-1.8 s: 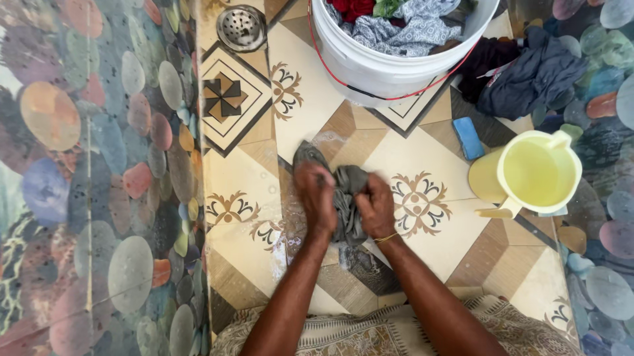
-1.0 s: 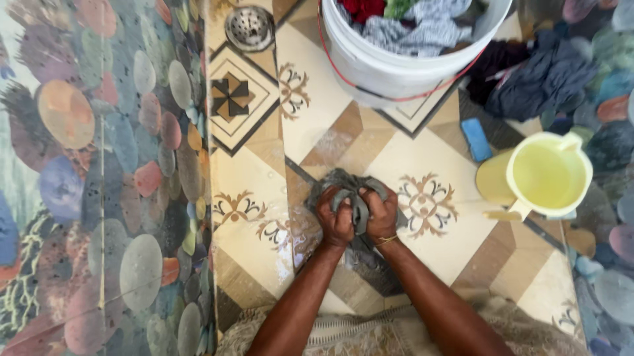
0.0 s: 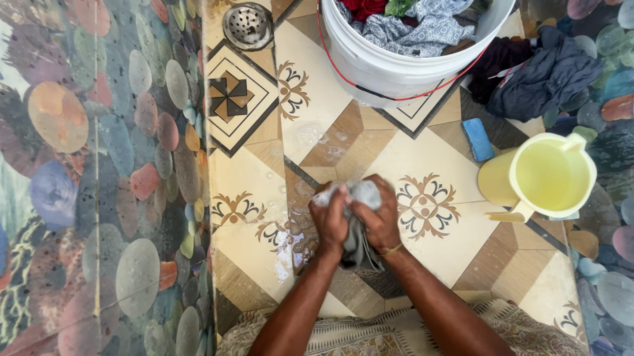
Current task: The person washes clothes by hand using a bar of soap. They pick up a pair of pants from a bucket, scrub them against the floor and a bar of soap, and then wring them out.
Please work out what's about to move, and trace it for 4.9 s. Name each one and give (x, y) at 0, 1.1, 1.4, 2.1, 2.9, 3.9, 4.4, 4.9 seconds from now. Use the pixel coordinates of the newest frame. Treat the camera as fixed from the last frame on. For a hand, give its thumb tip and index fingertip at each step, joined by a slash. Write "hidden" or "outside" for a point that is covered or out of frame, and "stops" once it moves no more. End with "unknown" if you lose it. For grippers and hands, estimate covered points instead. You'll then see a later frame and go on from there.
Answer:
dark grey garment: (355, 220) (349, 205) (362, 215) (346, 193) (345, 188) (353, 201) (347, 195) (343, 190)
left hand: (342, 187)/(348, 197) (329, 164)/(323, 161) (351, 198)/(355, 197) (346, 186)/(344, 179) (361, 198)/(356, 205) (326, 175)/(327, 162) (352, 197)/(356, 196) (348, 194)/(347, 185)
right hand: (353, 199)/(353, 194) (343, 176)/(371, 162) (369, 196)/(367, 192) (352, 190)/(357, 186) (369, 202)/(366, 196) (343, 191)/(365, 158) (362, 198)/(360, 194) (352, 194)/(354, 186)

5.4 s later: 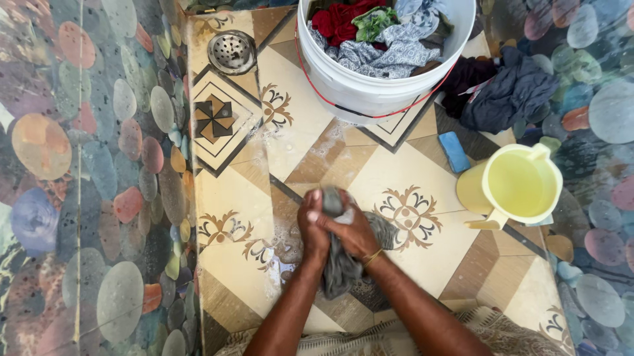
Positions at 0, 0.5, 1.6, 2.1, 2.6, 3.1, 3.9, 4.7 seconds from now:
dark grey garment: (345, 240) (345, 211) (341, 223) (334, 215) (333, 212) (345, 220) (337, 208) (339, 209)
left hand: (320, 196)/(334, 195) (340, 209)/(343, 209) (322, 206)/(327, 206) (328, 208)/(327, 213) (318, 194)/(314, 191) (324, 194)/(333, 203) (341, 216)/(339, 220) (325, 218)/(323, 198)
right hand: (314, 215)/(326, 192) (352, 196)/(350, 201) (322, 228)/(337, 219) (336, 214)/(349, 230) (349, 197)/(355, 207) (332, 209)/(334, 199) (340, 209)/(344, 200) (339, 219)/(343, 204)

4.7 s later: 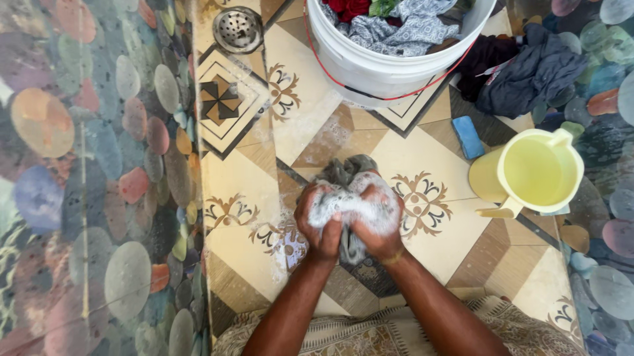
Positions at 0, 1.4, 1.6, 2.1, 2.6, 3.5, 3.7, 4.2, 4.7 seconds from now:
dark grey garment: (350, 203) (361, 214) (352, 221) (347, 207) (355, 236) (343, 194) (339, 191) (357, 201) (349, 196)
left hand: (335, 212)/(334, 191) (347, 218)/(350, 210) (348, 206)/(348, 198) (338, 194)/(341, 189) (344, 183)/(350, 183) (339, 200)/(342, 194) (323, 175)/(312, 165) (344, 203)/(351, 203) (346, 208)/(339, 208)
right hand: (349, 213)/(354, 198) (361, 213)/(369, 216) (358, 203)/(366, 185) (350, 196)/(353, 187) (338, 196)/(349, 191) (351, 200)/(357, 197) (350, 185)/(372, 167) (353, 208)/(354, 188) (366, 212)/(362, 207)

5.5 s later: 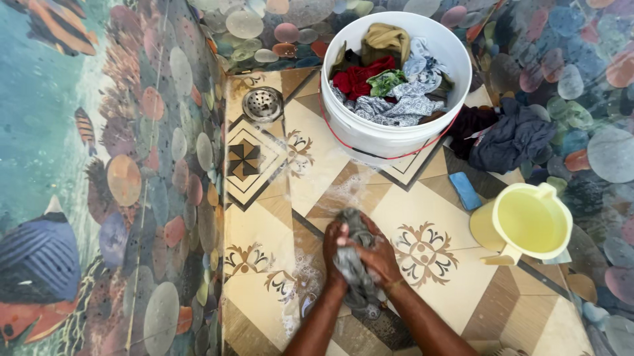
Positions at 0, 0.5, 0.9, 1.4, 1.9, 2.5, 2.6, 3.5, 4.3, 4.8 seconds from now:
dark grey garment: (354, 259) (359, 262) (351, 259) (350, 275) (345, 263) (338, 248) (336, 248) (349, 249) (346, 264) (343, 260)
left hand: (345, 228)/(349, 225) (348, 247)/(347, 234) (339, 243)/(333, 230) (332, 226)/(339, 229) (331, 244)/(333, 234) (323, 230)/(323, 225) (305, 218)/(297, 217) (348, 250)/(341, 240) (347, 244)/(344, 241) (337, 251)/(326, 242)
right hand: (345, 245)/(360, 216) (360, 240)/(363, 237) (349, 244)/(352, 230) (338, 240)/(349, 233) (345, 249)/(348, 241) (339, 246)/(350, 236) (345, 231)/(368, 212) (359, 243)/(358, 235) (352, 247)/(353, 241) (346, 256)/(359, 236)

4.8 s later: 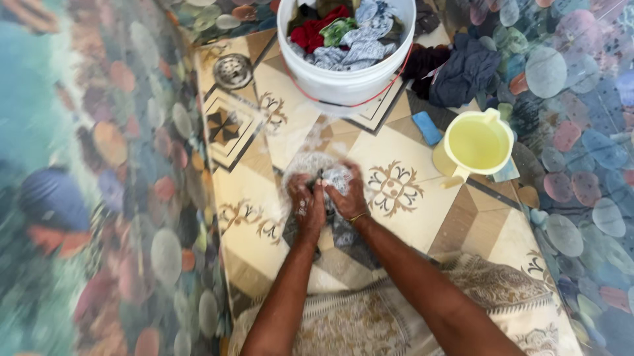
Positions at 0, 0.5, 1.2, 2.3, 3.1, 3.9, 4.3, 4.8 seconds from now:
dark grey garment: (329, 198) (320, 193) (321, 180) (496, 3) (443, 35) stops
green patterned cloth: (338, 31) (338, 31) (338, 31) (338, 31) outside outside (399, 146) (337, 205)
left hand: (318, 185)/(308, 179) (323, 184)/(300, 176) (299, 172)/(276, 184) (352, 19)/outside (345, 46)/(307, 2) (319, 172)/(326, 157) (354, 184)/(359, 172) (344, 222)/(335, 207)
right hand: (325, 186)/(336, 169) (318, 195)/(339, 167) (314, 196)/(326, 181) (467, 11)/outside outside outside (465, 99)/(410, 108) (354, 205)/(347, 186)

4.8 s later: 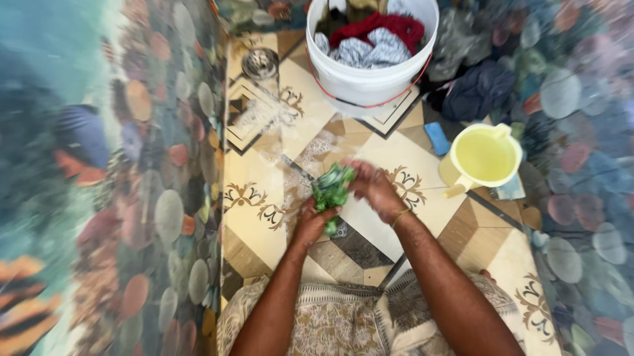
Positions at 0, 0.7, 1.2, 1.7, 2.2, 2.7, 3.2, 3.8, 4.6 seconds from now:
green patterned cloth: (332, 188) (323, 182) (339, 170) (316, 187) (336, 175) (325, 173) (333, 183) (368, 133) (340, 175)
left hand: (336, 206)/(330, 193) (305, 178)/(313, 151) (312, 188)/(306, 166) (277, 170)/(294, 173) (329, 208)/(321, 200) (318, 190)/(299, 189) (303, 176)/(306, 174) (318, 151)/(332, 141) (328, 202)/(320, 189)
right hand: (348, 186)/(344, 169) (343, 196)/(330, 178) (368, 154)/(360, 158) (342, 180)/(333, 190) (362, 171)/(360, 162) (350, 179)/(367, 151) (363, 178)/(358, 161) (429, 145)/(413, 131) (451, 150)/(445, 148)

